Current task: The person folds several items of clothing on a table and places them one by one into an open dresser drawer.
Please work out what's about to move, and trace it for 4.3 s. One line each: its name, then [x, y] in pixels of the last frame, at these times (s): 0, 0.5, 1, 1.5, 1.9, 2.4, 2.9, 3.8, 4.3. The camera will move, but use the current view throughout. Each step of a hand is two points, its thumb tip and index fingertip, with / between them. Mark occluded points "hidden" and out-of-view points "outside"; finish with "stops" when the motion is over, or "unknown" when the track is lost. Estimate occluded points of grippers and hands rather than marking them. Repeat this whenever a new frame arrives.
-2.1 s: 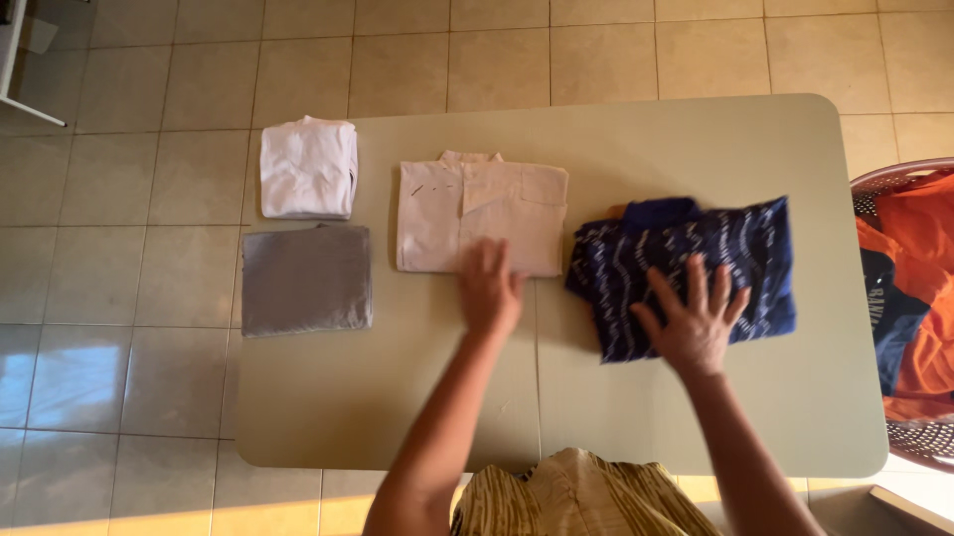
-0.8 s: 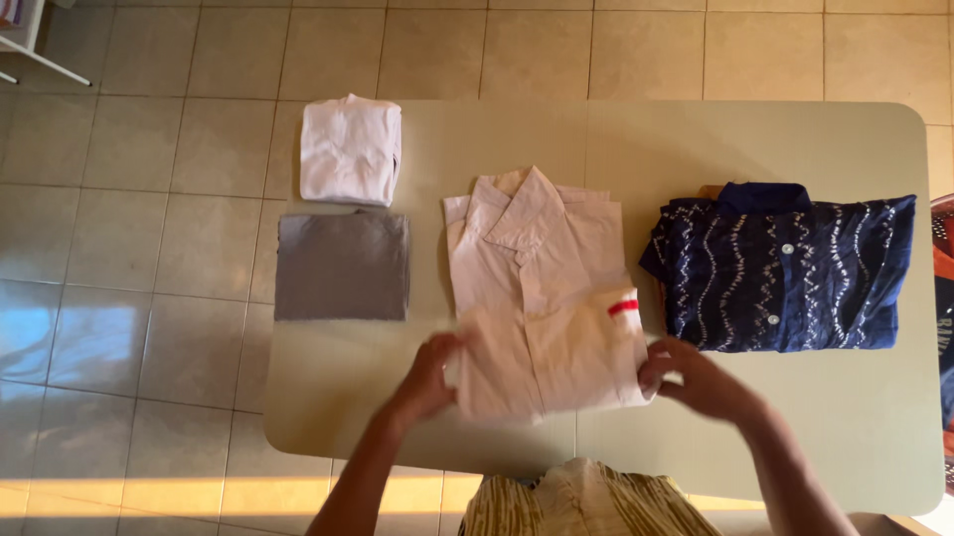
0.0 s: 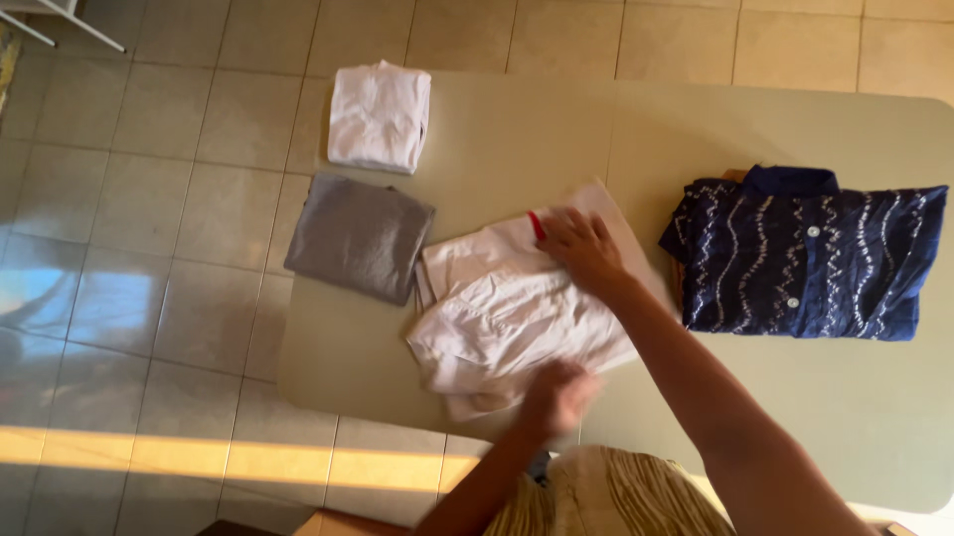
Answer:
white collared shirt with red patch: [529, 305] [546, 305] [541, 293] [538, 278] [538, 275] [536, 275] [545, 299] [566, 321] [563, 311]
left hand: [592, 390]/[601, 382] [517, 388]/[515, 372] [492, 373]/[520, 362] [489, 328]/[477, 315] [480, 320]/[463, 304] [505, 351]/[518, 319] [500, 327]/[494, 322] [500, 325]/[496, 320] [528, 323]/[511, 329]
right hand: [562, 255]/[543, 238] [558, 289]/[560, 252] [643, 346]/[599, 326] [613, 308]/[621, 307] [609, 305]/[627, 296] [597, 340]/[573, 308] [605, 306]/[612, 298] [592, 325]/[577, 298] [600, 316]/[588, 296]

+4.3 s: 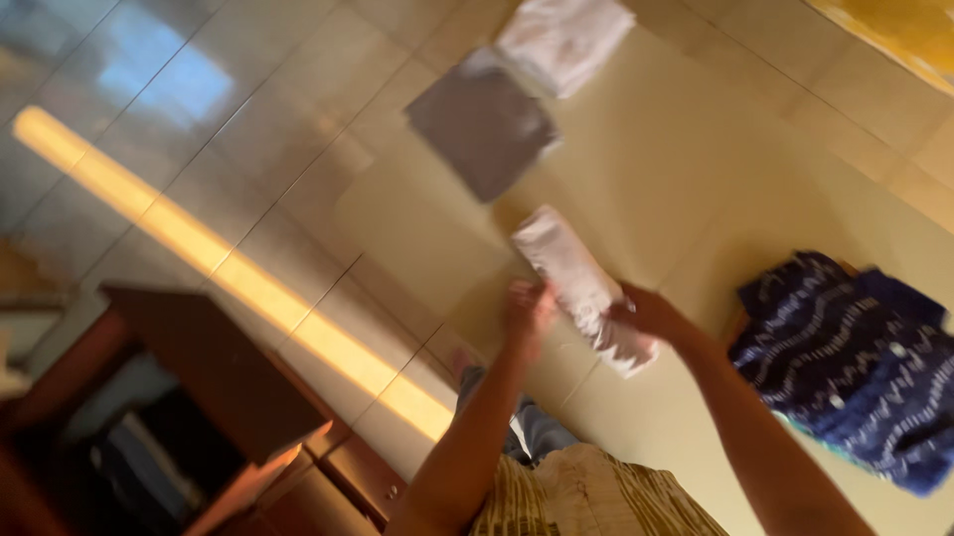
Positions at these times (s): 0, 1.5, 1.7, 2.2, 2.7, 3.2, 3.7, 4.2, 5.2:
white collared shirt with red patch: [581, 289] [200, 405] [226, 388] [237, 396] [235, 390] [228, 394] [242, 397] [186, 413] [108, 378]
left hand: [543, 283]/[523, 282] [246, 446]/[239, 452] [265, 434]/[259, 434] [277, 414]/[248, 432] [287, 423]/[252, 438] [303, 418]/[252, 423] [303, 414]/[256, 420] [251, 437]/[219, 444] [210, 424]/[179, 444]
right hand: [610, 311]/[608, 289] [194, 374]/[200, 390] [229, 360]/[233, 375] [256, 377]/[266, 384] [239, 353]/[244, 359] [232, 374]/[201, 379] [262, 385]/[249, 402] [211, 394]/[211, 406] [98, 435]/[89, 427]

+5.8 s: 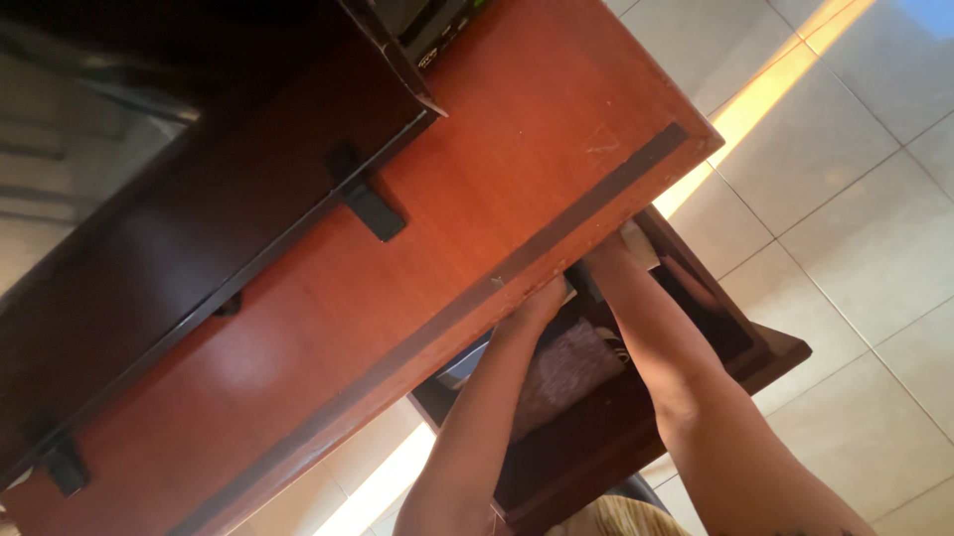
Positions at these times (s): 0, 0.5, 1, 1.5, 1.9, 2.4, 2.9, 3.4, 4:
left hand: [554, 252]/[548, 235] [561, 270]/[547, 243] [558, 351]/[552, 314] [615, 457]/[630, 443] outside outside outside outside outside
right hand: [553, 186]/[559, 156] [575, 244]/[577, 207] [580, 346]/[580, 330] outside outside outside outside outside outside

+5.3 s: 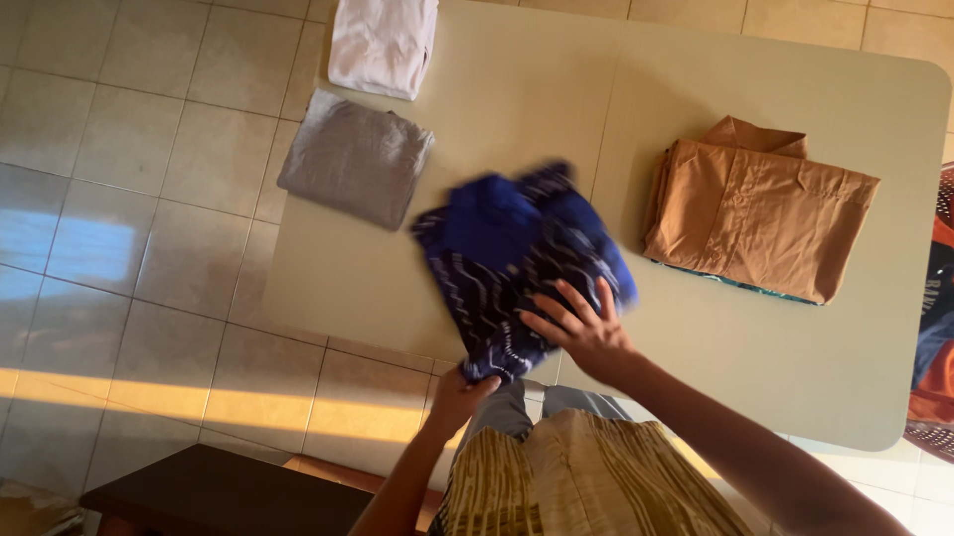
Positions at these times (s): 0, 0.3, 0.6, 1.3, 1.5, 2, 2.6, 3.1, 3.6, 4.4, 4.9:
navy patterned shirt: [519, 275] [502, 285] [531, 277] [524, 248] [520, 238] [517, 241] [533, 268] [531, 275] [540, 271] [423, 371] [307, 436]
left hand: [499, 378]/[496, 374] [597, 376]/[599, 348] [493, 324]/[509, 306] [458, 335]/[484, 316] [459, 326]/[472, 311] [466, 302]/[454, 293] [489, 341]/[485, 298] [480, 297]/[468, 294] [417, 295]/[408, 297] [301, 443]/[301, 430] outside
right hand: [568, 345]/[526, 311] [585, 253]/[590, 221] [624, 242]/[606, 194] [626, 307]/[575, 298] [612, 298]/[588, 289] [533, 332]/[518, 292] [546, 306]/[530, 287] [532, 346]/[494, 286] [533, 293]/[513, 254] [331, 436]/[314, 392] [161, 534]/[180, 521]

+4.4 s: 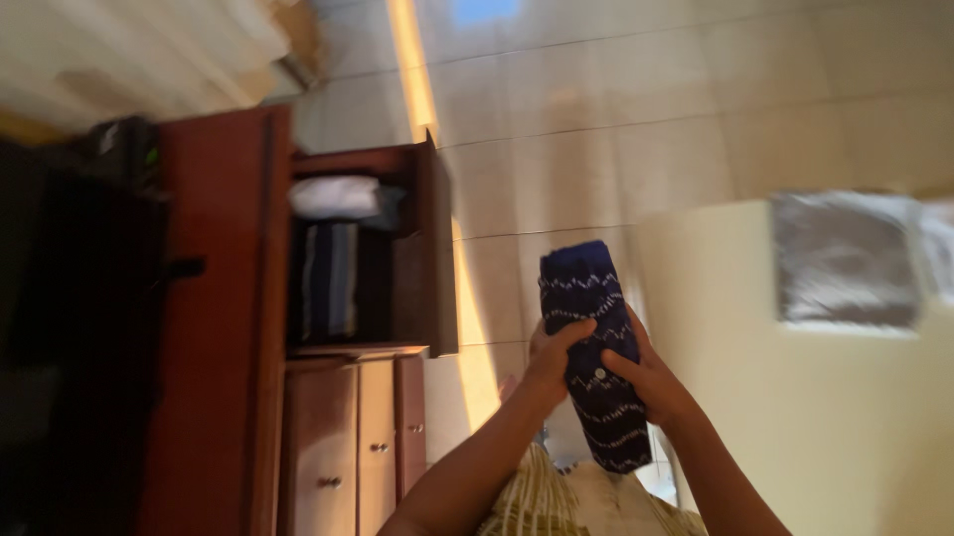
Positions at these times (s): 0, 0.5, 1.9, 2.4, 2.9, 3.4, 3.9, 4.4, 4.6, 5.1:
navy patterned shirt: [595, 354] [461, 233] [392, 168] [397, 186] [355, 183] hidden hidden hidden [361, 194] [368, 184]
left hand: [589, 323]/[583, 306] [380, 243]/[366, 236] [371, 211]/[334, 218] [364, 210]/[332, 218] [358, 205]/[332, 214] [359, 204]/[337, 212] [348, 201]/[333, 209] [368, 225]/[343, 226] [378, 230]/[353, 235] [418, 207]/[388, 188]
right hand: [605, 352]/[616, 303] [455, 207]/[449, 205] [356, 148]/[351, 146] [350, 175]/[343, 164] [344, 188]/[331, 160] [344, 184]/[322, 170] [352, 189]/[333, 176] [346, 190]/[336, 177] [348, 197]/[331, 169] [445, 228]/[436, 211]

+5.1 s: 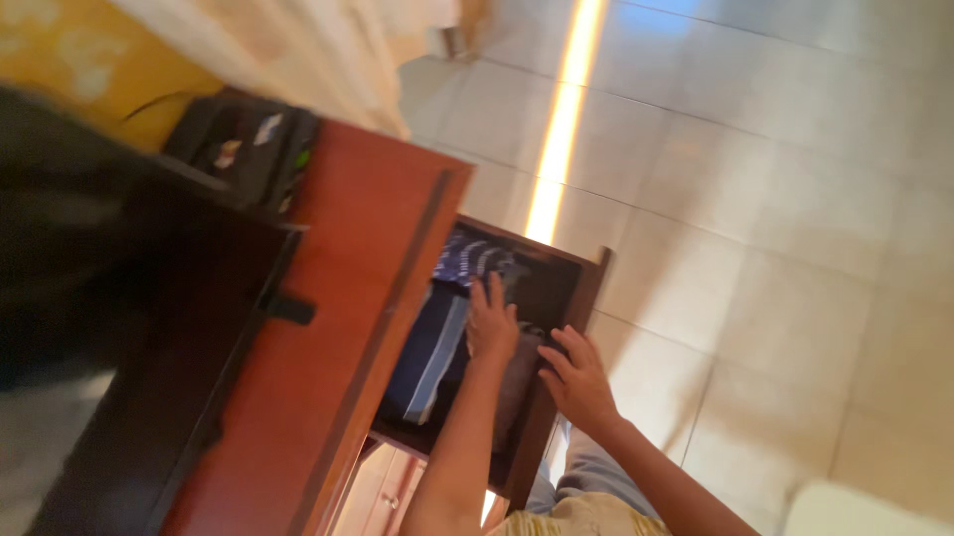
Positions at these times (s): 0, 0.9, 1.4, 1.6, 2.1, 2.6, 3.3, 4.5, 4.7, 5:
left hand: [515, 311]/[493, 276] outside outside outside outside outside outside outside outside outside
right hand: [544, 372]/[543, 350] outside outside outside outside outside outside outside outside outside

